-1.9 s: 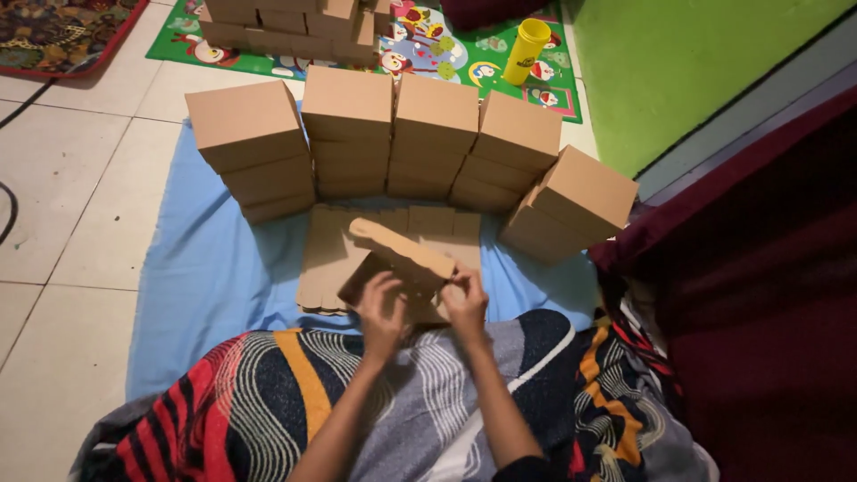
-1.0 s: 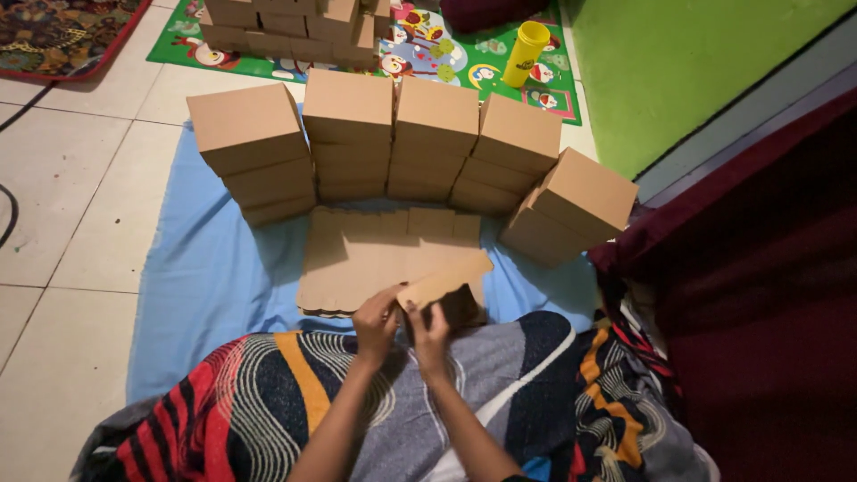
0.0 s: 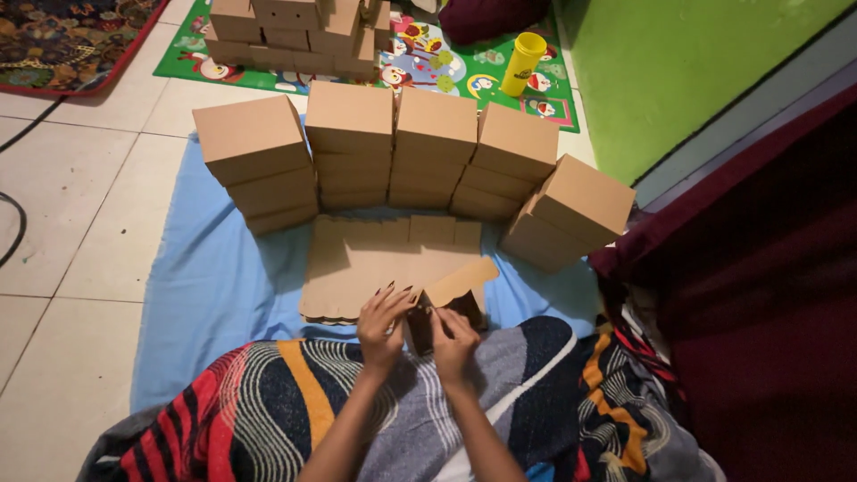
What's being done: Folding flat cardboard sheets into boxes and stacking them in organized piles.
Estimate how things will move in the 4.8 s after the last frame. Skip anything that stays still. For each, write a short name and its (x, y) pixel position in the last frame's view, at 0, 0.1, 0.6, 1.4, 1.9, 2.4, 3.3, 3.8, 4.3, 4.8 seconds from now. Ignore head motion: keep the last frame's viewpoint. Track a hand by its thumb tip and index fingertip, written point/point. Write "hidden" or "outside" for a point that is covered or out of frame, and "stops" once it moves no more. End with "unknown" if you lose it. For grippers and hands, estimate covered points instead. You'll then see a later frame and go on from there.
brown cardboard box: (449, 307) (448, 308) (448, 307) (450, 309) (450, 312) (451, 309) (443, 317) (436, 312) (420, 314) (408, 316)
left hand: (406, 306)/(414, 306) (410, 308)/(415, 307) (411, 308)/(414, 306) (417, 312)/(420, 311) (410, 317)/(415, 316) (418, 323)/(411, 307) (402, 314)/(407, 298) (407, 339)/(390, 311) (391, 315)/(372, 320) (387, 316)/(359, 317)
right hand: (429, 312)/(430, 307) (424, 313)/(426, 309) (430, 316)/(429, 312) (427, 317)/(428, 314) (424, 321)/(422, 319) (422, 323)/(423, 313) (475, 274)/(490, 287) (471, 301)/(476, 303) (450, 307)/(461, 302) (436, 313)/(450, 307)

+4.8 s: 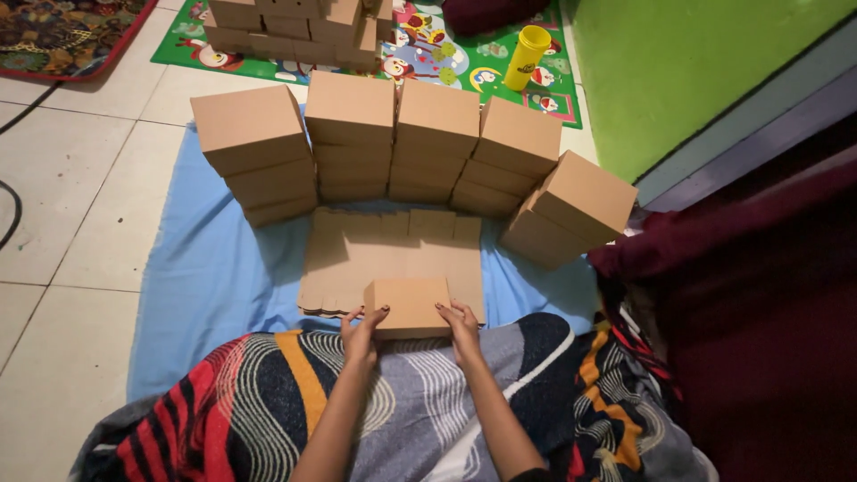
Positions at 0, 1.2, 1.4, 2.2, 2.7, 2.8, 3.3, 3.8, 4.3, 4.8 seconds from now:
brown cardboard box: (408, 307) (410, 303) (418, 290) (238, 117) (227, 101) (230, 97) (239, 97) stops
left hand: (387, 307)/(359, 307) (383, 307)/(375, 304) (394, 301)/(385, 287) (201, 138)/(181, 134) (184, 103)/(180, 118) (186, 98)/(181, 118) (150, 142)/(111, 161) (354, 294)/(317, 279) (354, 302)/(331, 289) (345, 296)/(319, 284)
right hand: (436, 304)/(450, 299) (435, 310)/(442, 305) (451, 310)/(452, 296) (446, 318)/(447, 298) (439, 320)/(442, 302) (439, 320)/(441, 303) (440, 319)/(441, 304) (418, 330)/(424, 298) stops

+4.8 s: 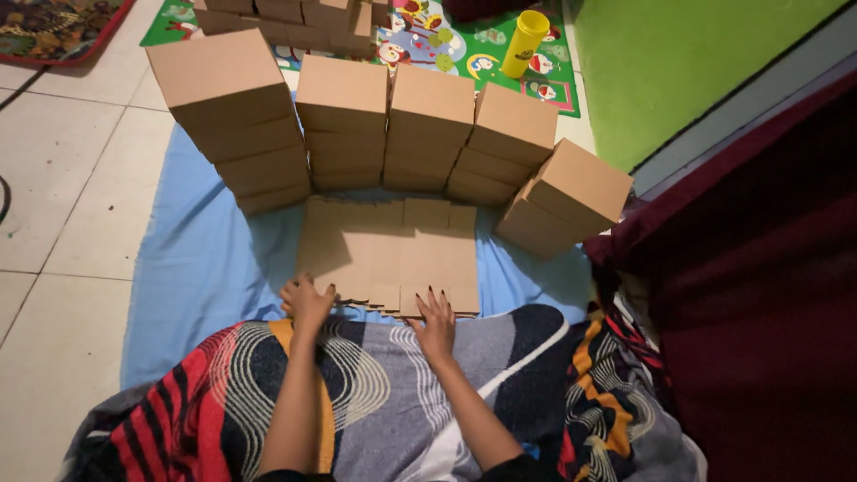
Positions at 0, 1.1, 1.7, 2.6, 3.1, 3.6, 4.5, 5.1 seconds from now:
foldable brown cardboard box sheet: (388, 256) (388, 256) (384, 252) (453, 252) (409, 264) (414, 249) stops
left hand: (334, 287)/(308, 275) (328, 285)/(313, 275) (270, 277)/(265, 266) (346, 278)/(372, 264) (382, 296)/(376, 297) (379, 301)/(376, 309) (383, 334)/(388, 333) (393, 334)/(394, 333)
right hand: (406, 320)/(414, 297) (412, 316)/(410, 299) (439, 268)/(425, 258) (441, 276)/(446, 264) (386, 353)/(382, 345) (414, 320)/(409, 322) (402, 323)/(402, 321) (404, 322)/(404, 324)

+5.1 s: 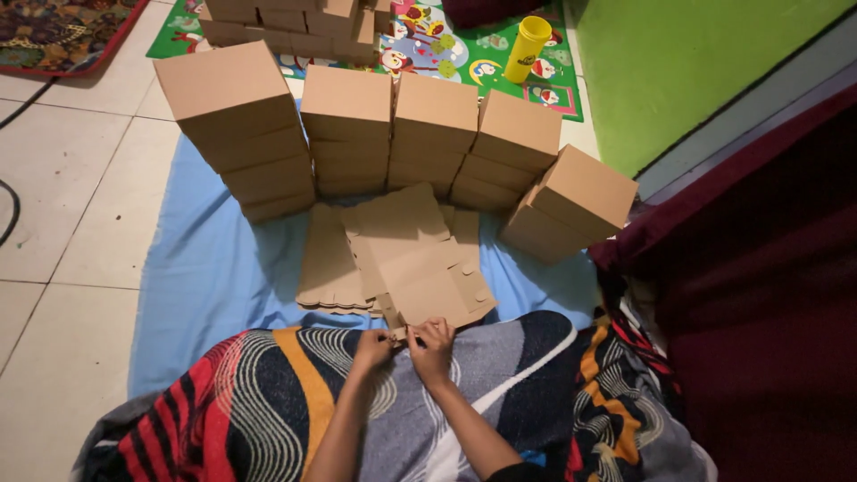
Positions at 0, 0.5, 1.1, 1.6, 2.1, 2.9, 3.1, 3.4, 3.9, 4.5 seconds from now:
foldable brown cardboard box sheet: (415, 260) (416, 259) (416, 258) (415, 259) (415, 257) (412, 256) (409, 258) (408, 257) (396, 261) (392, 259)
left hand: (396, 340)/(397, 339) (387, 338)/(396, 336) (390, 336)/(390, 328) (395, 328)/(394, 322) (401, 327)/(389, 320) (372, 317)/(371, 296) (396, 312)/(377, 291) (448, 340)/(444, 340) (427, 323)/(428, 326) (426, 334)/(430, 316)
right hand: (407, 329)/(407, 331) (406, 330)/(402, 331) (405, 332)/(398, 319) (406, 329)/(403, 322) (409, 332)/(402, 322) (459, 303)/(466, 293) (448, 308)/(453, 305) (447, 307)/(449, 311) (450, 304)/(452, 307) (437, 321)/(436, 318)

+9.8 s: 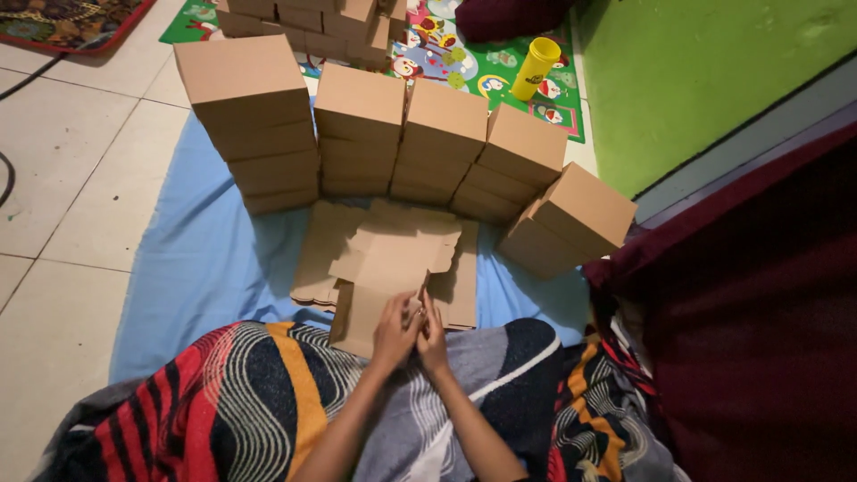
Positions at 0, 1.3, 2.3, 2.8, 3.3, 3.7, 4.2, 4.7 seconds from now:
foldable brown cardboard box sheet: (392, 278) (393, 278) (393, 286) (398, 289) (412, 280) (432, 284) (443, 290) (443, 284)
left hand: (421, 316)/(415, 294) (412, 314)/(409, 305) (411, 322)/(418, 314) (409, 323)/(409, 316) (374, 309)/(374, 311) (390, 320)/(391, 317) (402, 317)/(404, 308) (401, 311)/(399, 307)
right hand: (415, 332)/(424, 291) (424, 319)/(426, 318) (431, 313)/(432, 313) (423, 310)/(426, 321) (449, 300)/(458, 301) (384, 298)/(382, 285) (422, 270)/(424, 262) (428, 280)/(431, 281)

